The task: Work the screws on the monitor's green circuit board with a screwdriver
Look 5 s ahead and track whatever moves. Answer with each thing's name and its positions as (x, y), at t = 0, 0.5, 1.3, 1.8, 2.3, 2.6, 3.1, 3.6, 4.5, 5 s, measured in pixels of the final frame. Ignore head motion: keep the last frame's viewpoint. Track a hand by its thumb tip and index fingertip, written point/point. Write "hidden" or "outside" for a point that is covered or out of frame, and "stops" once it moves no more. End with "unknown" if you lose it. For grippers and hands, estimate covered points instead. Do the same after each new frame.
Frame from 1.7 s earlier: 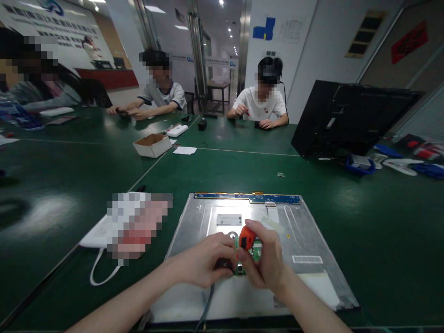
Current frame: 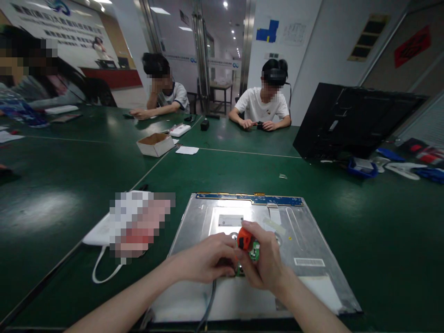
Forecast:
orange-handled screwdriver: (243, 240) (249, 251) (245, 252) (246, 252) (249, 254) (246, 254) (249, 253) (249, 254) (246, 249) (245, 249)
left hand: (235, 276)/(236, 277) (235, 273)/(236, 277) (228, 272)/(230, 275) (227, 270)/(229, 272) (229, 269)/(239, 274) (227, 272)/(232, 275) stops
right hand: (243, 251)/(244, 225) (239, 253)/(241, 239) (245, 262)/(239, 233) (239, 261)/(237, 235) (240, 256)/(238, 238) (245, 265)/(236, 238) (240, 254)/(237, 237) (248, 261)/(238, 239) (248, 262)/(239, 232) (249, 263)/(237, 235)

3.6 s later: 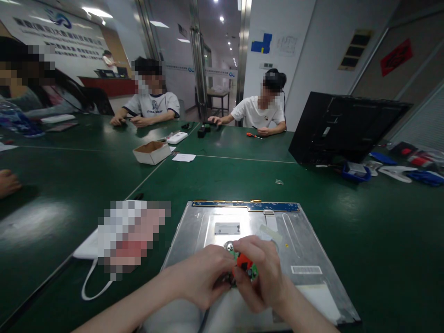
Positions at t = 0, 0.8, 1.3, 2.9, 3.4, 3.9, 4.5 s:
right hand: (242, 272)/(232, 249) (243, 272)/(234, 242) (244, 274)/(231, 245) (234, 272)/(230, 254) (239, 275)/(232, 253) (235, 283)/(227, 252) (231, 276)/(227, 252)

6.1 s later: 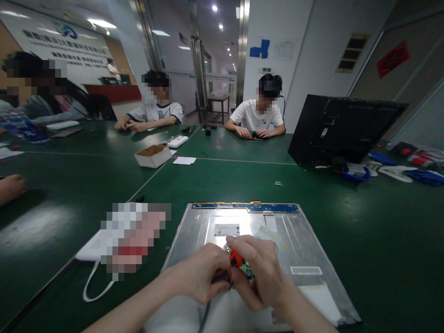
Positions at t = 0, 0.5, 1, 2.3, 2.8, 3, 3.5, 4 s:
right hand: (236, 271)/(225, 243) (229, 278)/(227, 248) (229, 275)/(229, 250) (232, 273)/(226, 246) (233, 270)/(226, 244) (233, 265)/(224, 245) (236, 266)/(233, 245) (233, 271)/(233, 248)

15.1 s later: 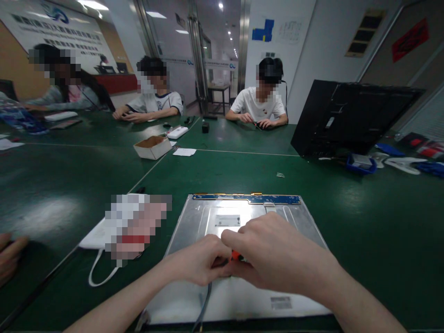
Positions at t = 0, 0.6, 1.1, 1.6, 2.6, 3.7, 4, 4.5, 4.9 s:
orange-handled screwdriver: (236, 255) (234, 255) (233, 256) (230, 263) (231, 261) (233, 265) (232, 262) (231, 260) (234, 260)
right hand: (230, 263)/(235, 254) (236, 264)/(233, 257) (230, 261)/(234, 255) (238, 269)/(227, 263) (231, 268)/(227, 261) (237, 273)/(228, 264) (237, 270)/(230, 262) (235, 271)/(233, 262) (234, 264)/(235, 258)

